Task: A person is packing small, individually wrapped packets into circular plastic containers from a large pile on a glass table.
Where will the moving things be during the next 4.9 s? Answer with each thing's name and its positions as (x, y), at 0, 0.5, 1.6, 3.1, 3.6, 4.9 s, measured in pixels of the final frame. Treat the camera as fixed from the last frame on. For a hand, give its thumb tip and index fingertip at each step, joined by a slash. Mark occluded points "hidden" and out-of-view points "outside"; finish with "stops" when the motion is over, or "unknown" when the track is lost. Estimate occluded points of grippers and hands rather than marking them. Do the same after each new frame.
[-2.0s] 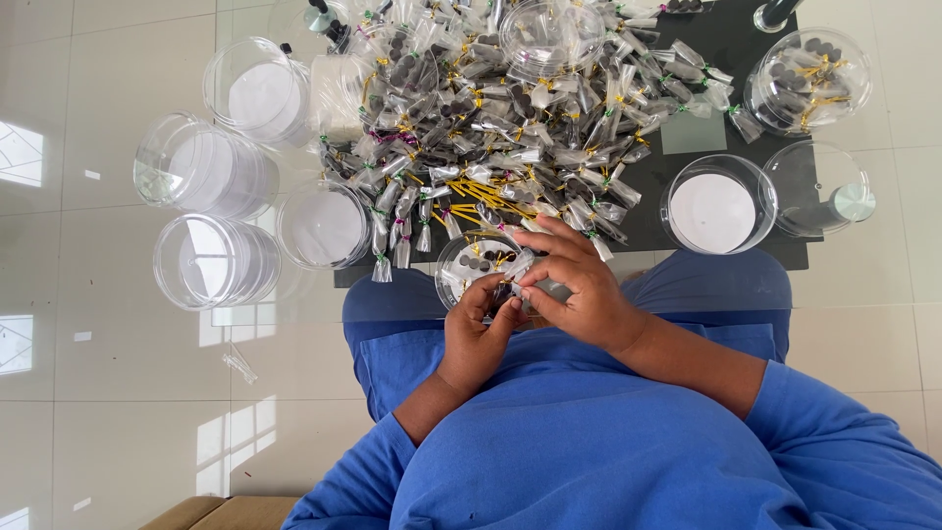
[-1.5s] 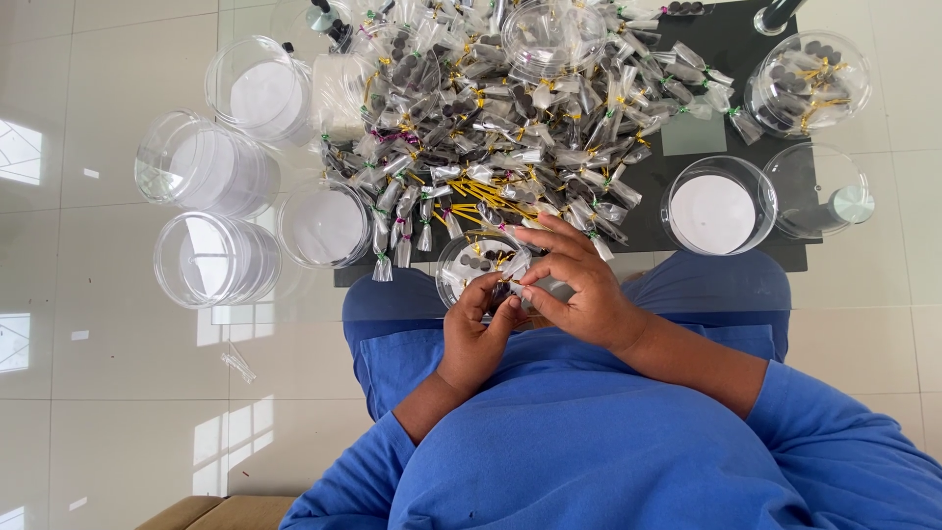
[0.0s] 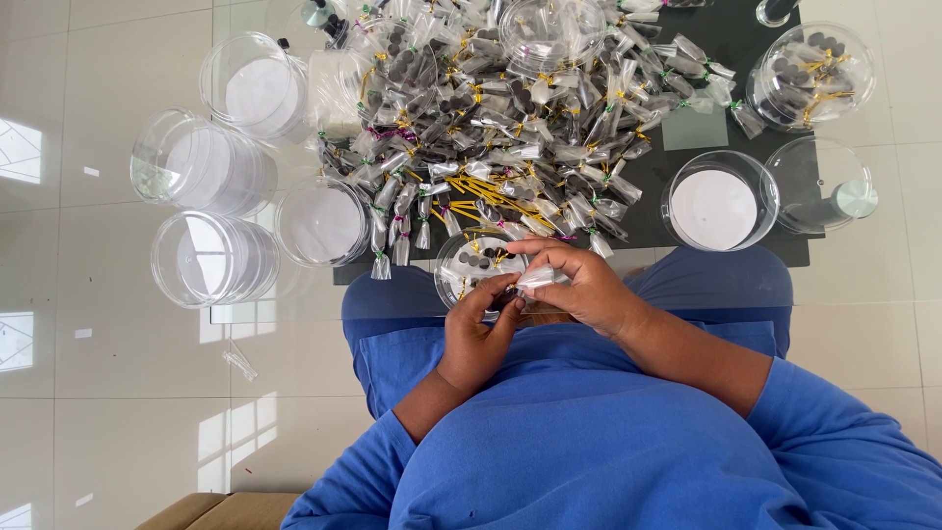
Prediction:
clear packet of dark discs with gold tie: (523, 286) (520, 289) (520, 300) (517, 327) (521, 335) (524, 347)
left hand: (520, 297)/(518, 272) (525, 304)/(531, 278) (514, 307)/(525, 306) (515, 337)/(523, 329) (524, 345)/(521, 331) (514, 338)/(536, 350)
right hand: (522, 292)/(524, 284) (523, 283)/(526, 278) (528, 299)/(530, 298) (533, 328)/(530, 325) (529, 336)/(535, 330) (539, 331)/(539, 333)

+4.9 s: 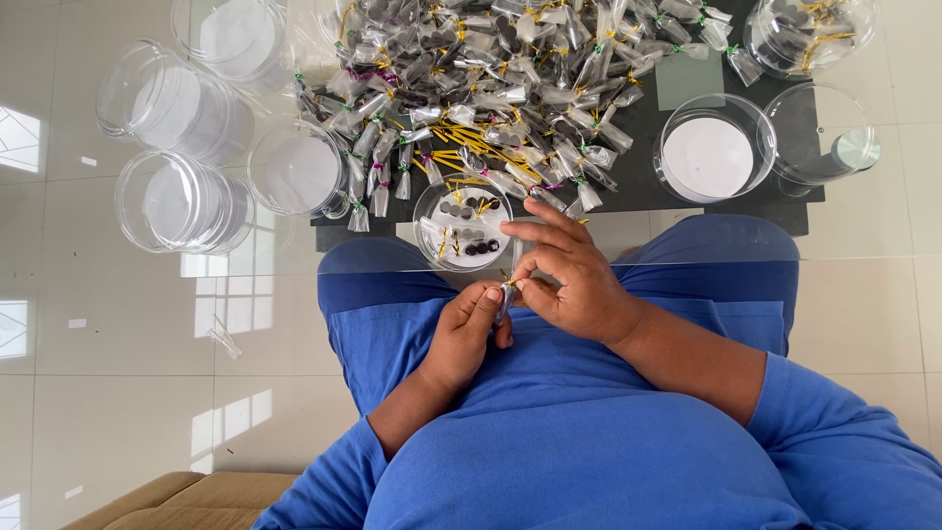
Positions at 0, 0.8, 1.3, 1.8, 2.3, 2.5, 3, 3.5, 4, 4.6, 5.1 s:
clear packet of dark discs with gold tie: (505, 296) (500, 294) (522, 302) (506, 274) (503, 275) (501, 277) (498, 279) (504, 291) stops
left hand: (496, 288)/(519, 303) (506, 297)/(504, 284) (510, 310)/(524, 315) (491, 295)/(488, 272) (504, 296)/(512, 282) (498, 295)/(513, 288) (494, 296)/(508, 294) (506, 302)/(508, 292) (499, 297)/(498, 294) (504, 303)/(502, 299) (509, 302)/(502, 302)
right hand: (520, 277)/(521, 279) (522, 279)/(528, 282) (529, 281)/(527, 284) (521, 278)/(505, 266) (512, 283)/(517, 281) (517, 275)/(521, 272) (509, 289)/(504, 256) (510, 290)/(515, 291) (511, 297)/(516, 296) stops

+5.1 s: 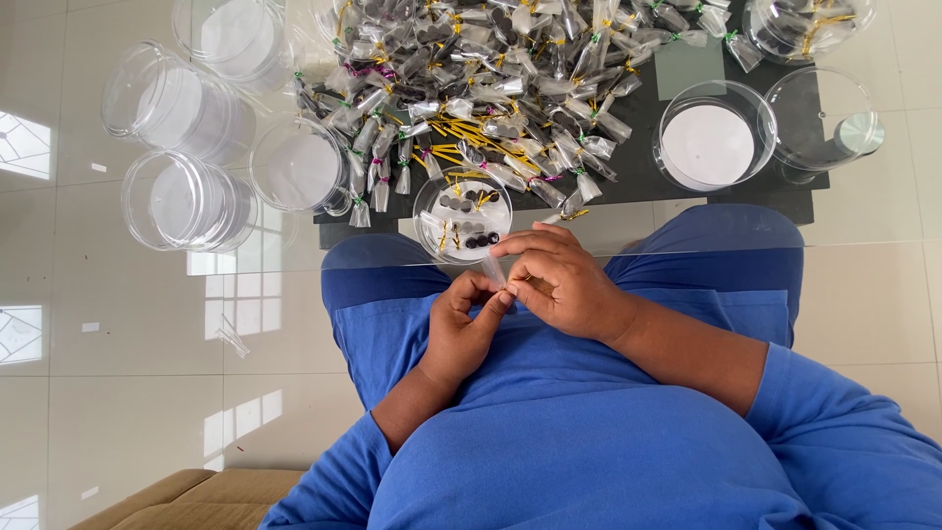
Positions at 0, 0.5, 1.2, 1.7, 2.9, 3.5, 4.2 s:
clear packet of dark discs with gold tie: (499, 281) (500, 283) (499, 295) (468, 254) (469, 215) (471, 210) (465, 214)
left hand: (508, 293)/(501, 294) (506, 290)/(504, 287) (495, 284)/(495, 286) (451, 251)/(448, 256) (493, 270)/(468, 221) (494, 270)/(471, 222) (450, 276)/(401, 238)
right hand: (505, 284)/(517, 288) (506, 280)/(516, 287) (505, 280)/(513, 286) (494, 276)/(499, 261) (489, 218)/(489, 215) (493, 223)/(492, 220) (546, 190)/(541, 179)

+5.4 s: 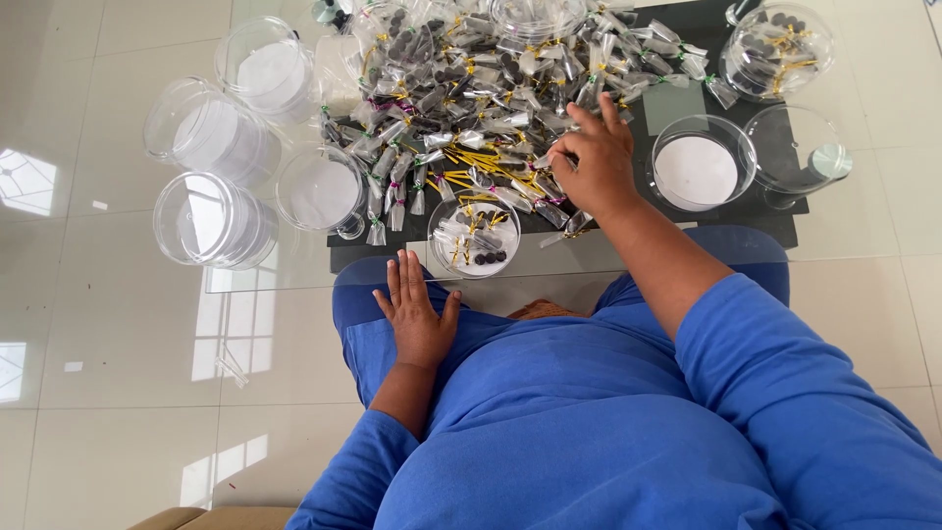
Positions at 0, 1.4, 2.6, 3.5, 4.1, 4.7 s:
left hand: (457, 292)/(411, 254) (455, 301)/(416, 257) (509, 320)/(508, 314) (510, 331)/(507, 329) (502, 329)/(496, 315) (506, 328)/(506, 308)
right hand: (554, 154)/(555, 164) (520, 156)/(525, 150) (521, 334)/(522, 317) (525, 342)/(523, 329) (517, 339)/(510, 320) (526, 326)/(524, 321)

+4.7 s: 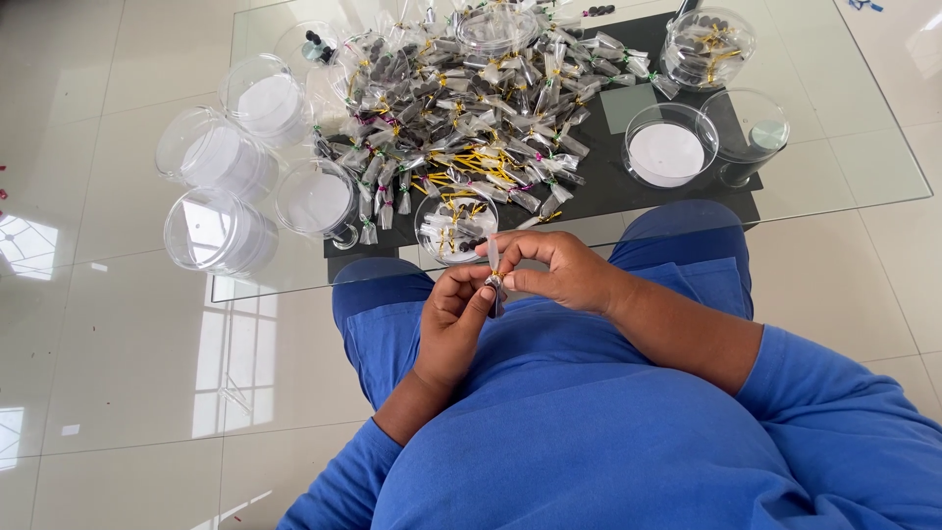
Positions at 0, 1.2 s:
right hand: (505, 282)/(504, 279) (505, 261)/(509, 265)

